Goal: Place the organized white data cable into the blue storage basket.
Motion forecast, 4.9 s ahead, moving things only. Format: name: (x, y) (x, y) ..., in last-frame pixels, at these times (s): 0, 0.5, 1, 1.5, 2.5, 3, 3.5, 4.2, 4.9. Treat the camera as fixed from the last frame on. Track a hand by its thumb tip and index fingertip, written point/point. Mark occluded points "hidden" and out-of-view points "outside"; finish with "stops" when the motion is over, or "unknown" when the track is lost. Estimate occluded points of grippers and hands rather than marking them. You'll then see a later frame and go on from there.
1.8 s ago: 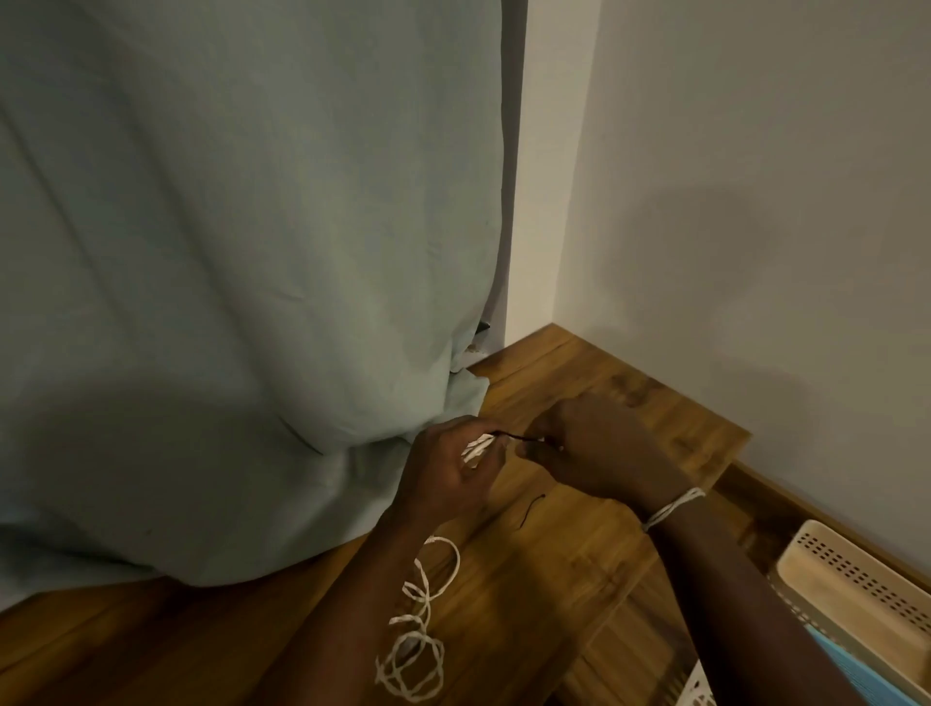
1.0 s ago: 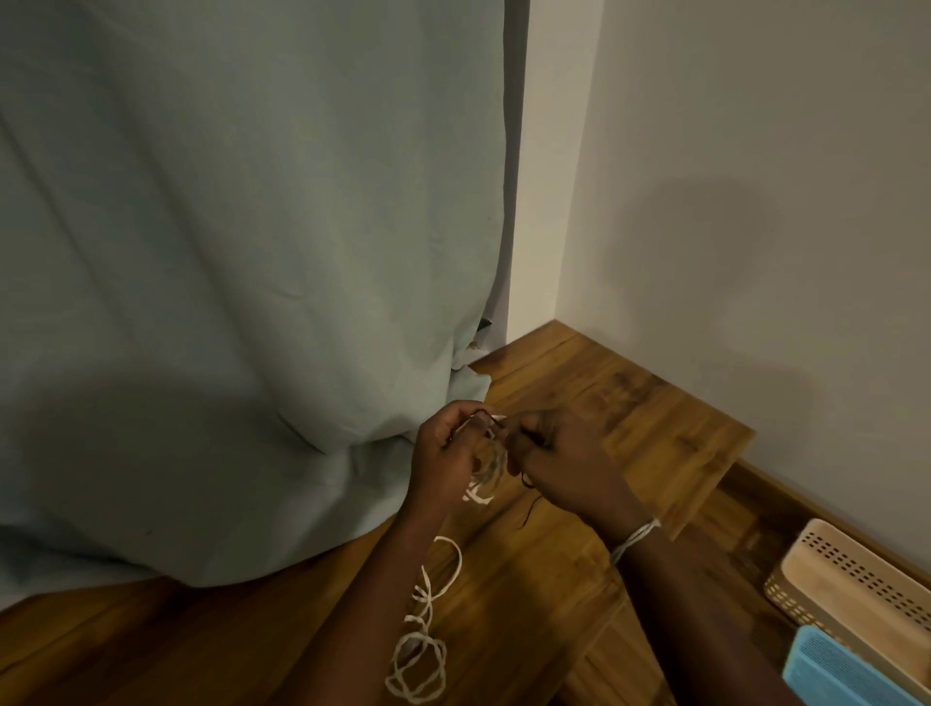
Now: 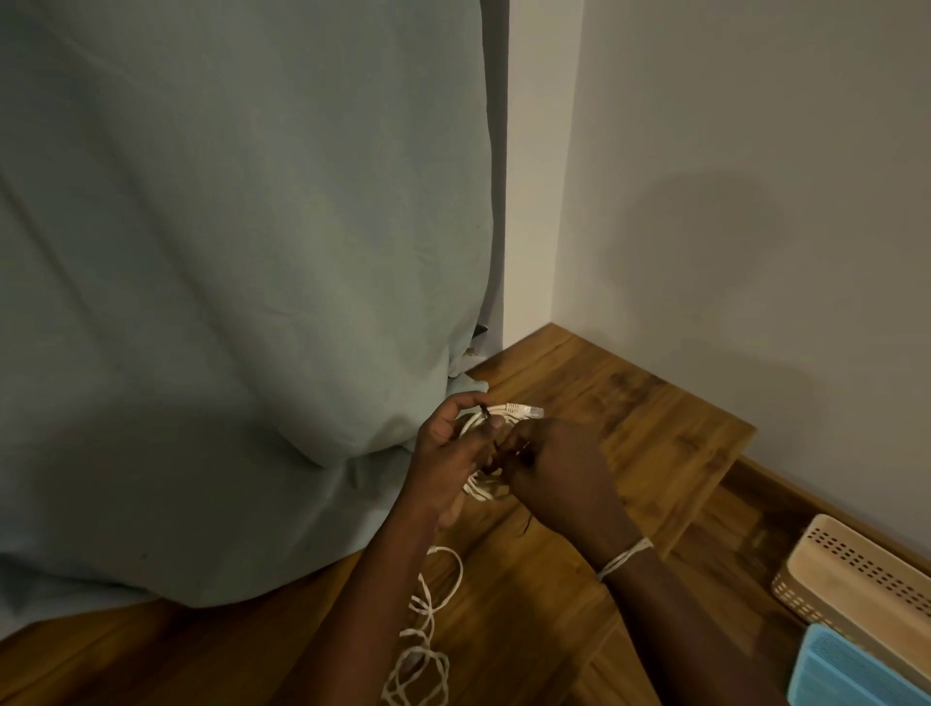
coiled white data cable: (490, 445) (482, 444) (511, 473) (500, 478) (488, 451) (491, 449) (499, 464) (511, 441) (514, 447)
black zip tie: (487, 419) (480, 425) (508, 439) (496, 438) (492, 412) (498, 408) (508, 417) (522, 399) (527, 407)
left hand: (498, 419)/(495, 399) (482, 420)/(484, 394) (513, 447)/(526, 423) (500, 453)/(512, 427) (491, 424)/(499, 397) (497, 420)/(503, 392) (492, 416)/(516, 395) (510, 423)/(501, 378) (525, 433)/(519, 396)
right hand: (503, 452)/(493, 454) (551, 449)/(552, 450) (523, 413)/(503, 440) (527, 408)/(524, 433) (523, 414)/(513, 409) (524, 412)/(515, 410) (528, 416)/(505, 405) (538, 400)/(527, 388) (539, 391)/(533, 384)

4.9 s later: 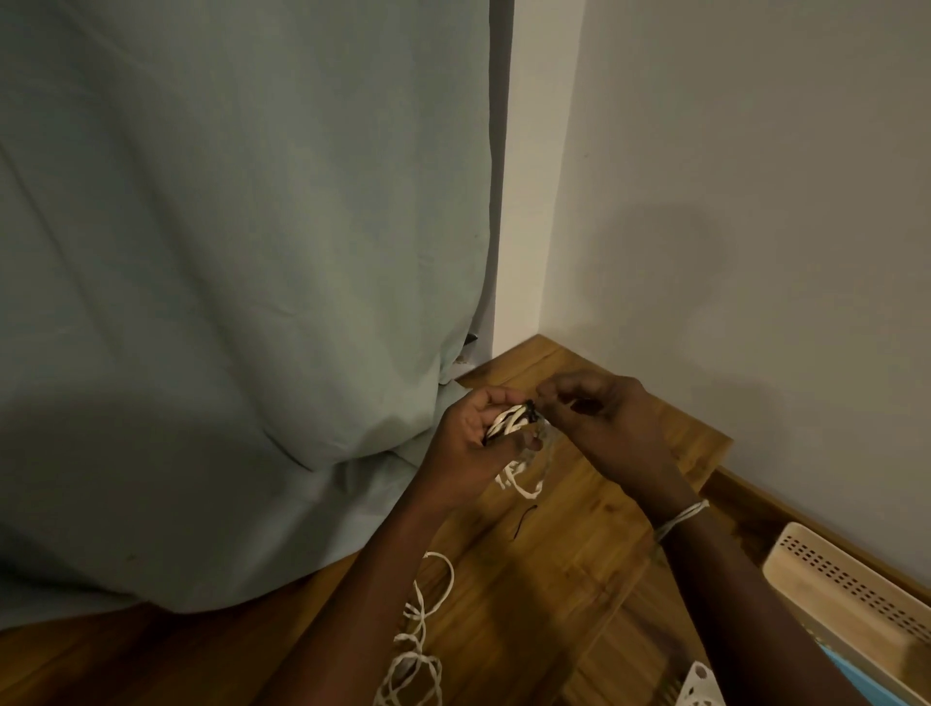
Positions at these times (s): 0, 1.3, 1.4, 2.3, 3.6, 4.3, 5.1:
coiled white data cable: (518, 450) (531, 437) (532, 436) (553, 428) (798, 610) outside outside
black zip tie: (531, 412) (536, 391) (533, 388) (554, 382) (804, 561) (822, 632) (839, 703)
left hand: (529, 437)/(523, 401) (539, 400)/(532, 377) (537, 399)/(529, 375) (557, 391)/(551, 370) (805, 571)/(794, 555) outside/(853, 684) outside/(845, 694)
right hand: (543, 396)/(538, 390) (555, 392)/(561, 381) (558, 387)/(555, 379) (561, 397)/(564, 374) (830, 606)/(854, 577) outside outside

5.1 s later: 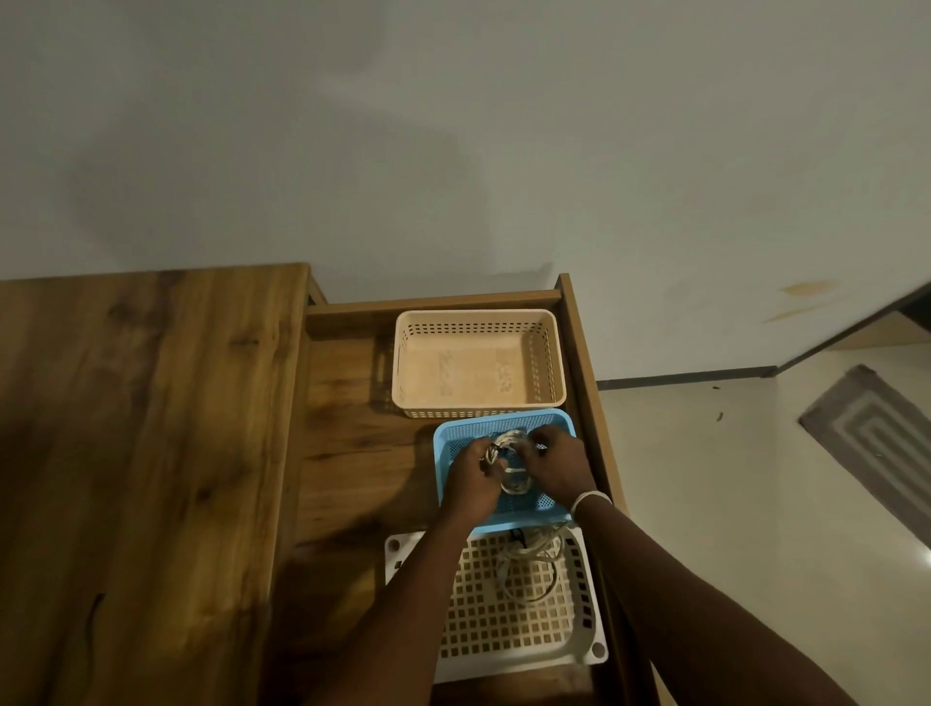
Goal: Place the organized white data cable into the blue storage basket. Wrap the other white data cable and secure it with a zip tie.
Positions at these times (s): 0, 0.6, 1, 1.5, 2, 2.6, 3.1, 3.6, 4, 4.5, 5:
left hand: (498, 460)/(493, 439) (502, 452)/(491, 434) (302, 485)/(295, 479) outside outside outside outside outside outside outside outside
right hand: (520, 441)/(526, 446) (533, 429)/(532, 431) (348, 468)/(356, 462) outside outside outside outside outside outside outside outside

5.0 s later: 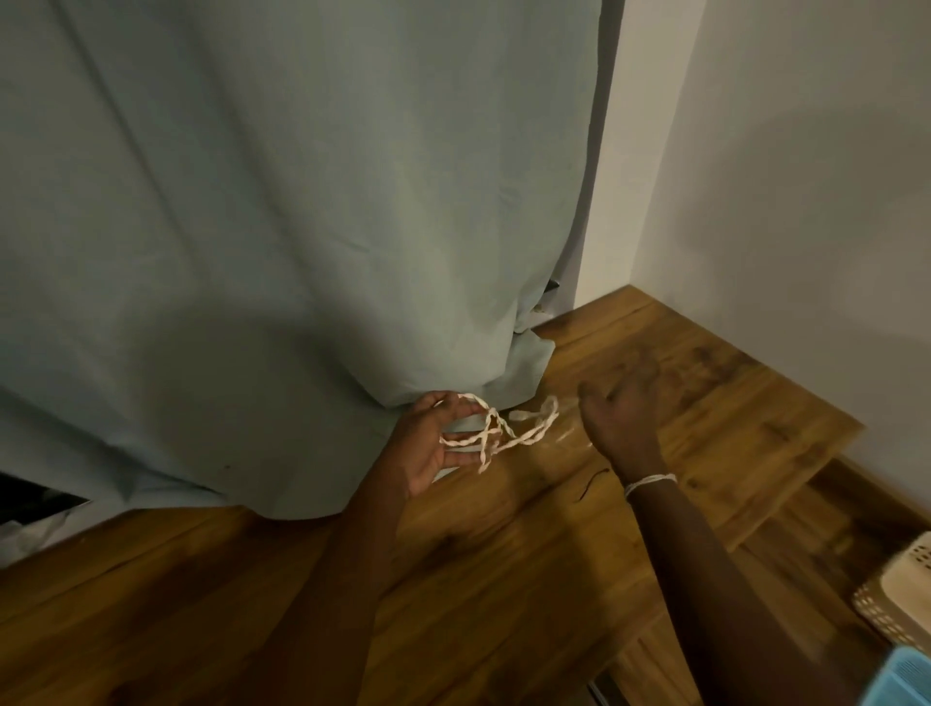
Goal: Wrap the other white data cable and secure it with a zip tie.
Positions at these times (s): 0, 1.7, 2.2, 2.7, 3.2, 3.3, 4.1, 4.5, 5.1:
twisted white data cable: (498, 431) (522, 453) (503, 454) (514, 497) (518, 477) (503, 493) (521, 436) (526, 428) (521, 410)
left hand: (462, 397)/(471, 402) (446, 523)/(441, 468) (494, 479)/(484, 464) (468, 453)/(476, 413) (423, 291)/(470, 287) (429, 287)/(470, 273) (472, 437)/(452, 454) (482, 408)/(486, 455) (471, 361)/(459, 376)
right hand: (582, 382)/(636, 350) (601, 379)/(549, 400) (588, 367)/(550, 377) (542, 369)/(524, 378) (494, 430)/(504, 438) (476, 448)/(487, 441) (530, 402)/(512, 393) (522, 385)/(523, 383) (515, 409)/(503, 403)

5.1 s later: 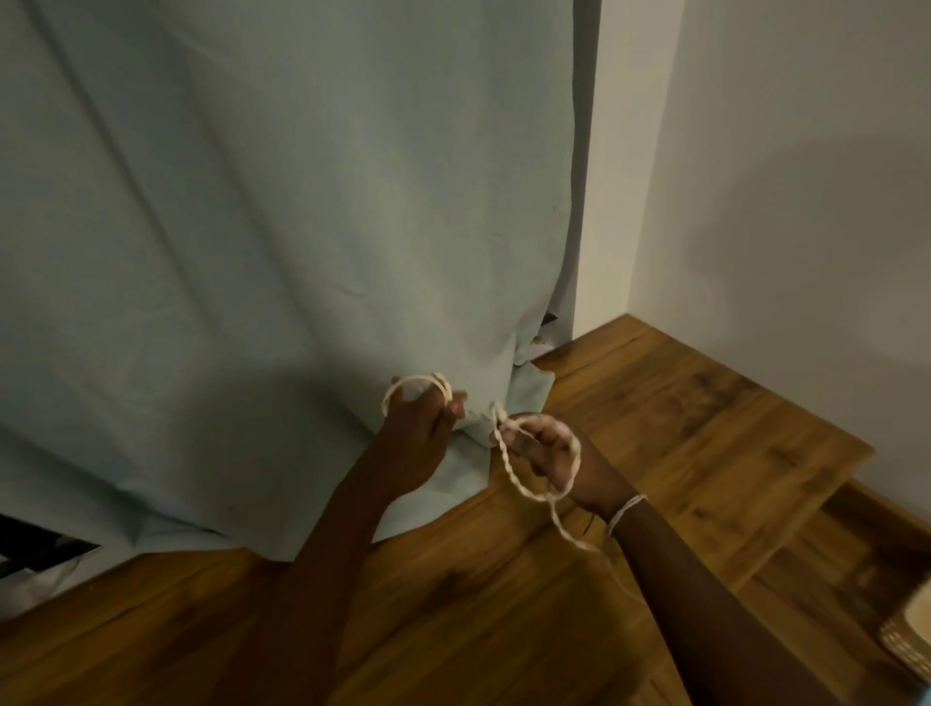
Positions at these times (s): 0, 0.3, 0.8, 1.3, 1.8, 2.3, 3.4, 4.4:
twisted white data cable: (509, 444) (521, 418) (500, 456) (481, 449) (486, 447) (482, 445) (481, 422) (472, 458)
left hand: (460, 398)/(452, 412) (472, 425)/(462, 440) (439, 439)/(456, 449) (434, 431)/(448, 433) (450, 469)/(463, 482) (463, 439)/(482, 445) (426, 418)/(433, 445) (457, 432)/(457, 456)
right hand: (507, 442)/(495, 437) (515, 429)/(516, 426) (514, 411)/(521, 461) (520, 421)/(508, 455) (586, 380)/(571, 394) (498, 443)/(485, 399) (529, 422)/(523, 418) (483, 430)/(484, 413)

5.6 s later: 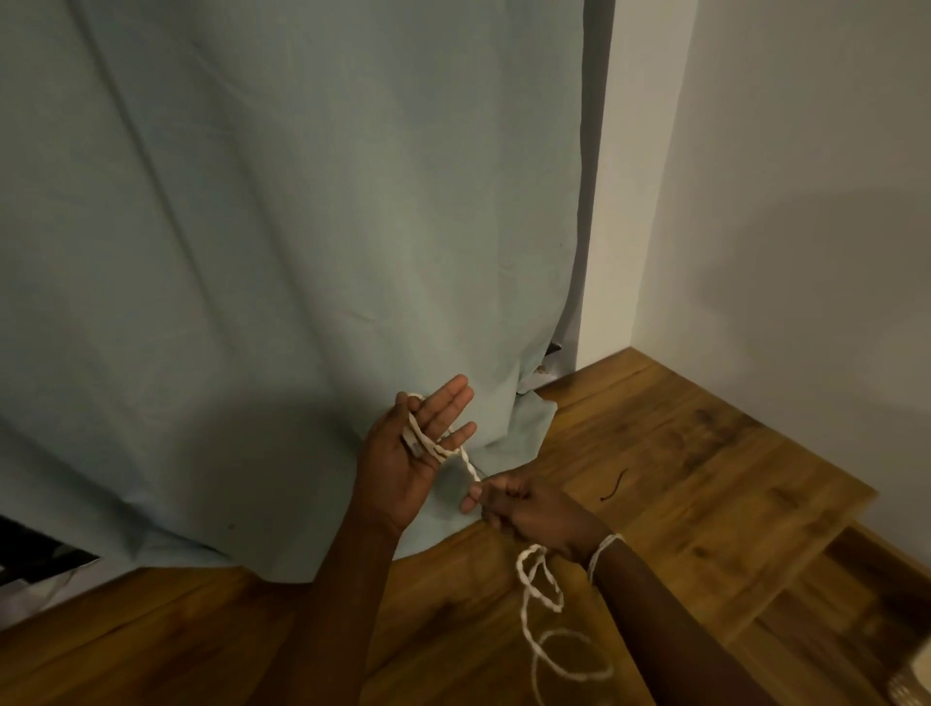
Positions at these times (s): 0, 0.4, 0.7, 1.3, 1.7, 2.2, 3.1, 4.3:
twisted white data cable: (463, 463) (456, 480) (470, 507) (449, 458) (461, 472) (403, 415) (444, 491) (452, 455)
left hand: (408, 395)/(449, 395) (442, 437)/(432, 465) (482, 474)/(501, 504) (432, 438)/(444, 454) (427, 434)/(447, 456) (431, 410)/(438, 425) (474, 502)/(462, 522) (486, 468)/(471, 447)
right hand: (474, 483)/(464, 507) (504, 516)/(498, 521) (510, 441)/(505, 438) (497, 442)/(516, 382) (497, 457)/(483, 456) (455, 499)/(448, 513) (495, 460)/(502, 466) (517, 517)/(487, 512)

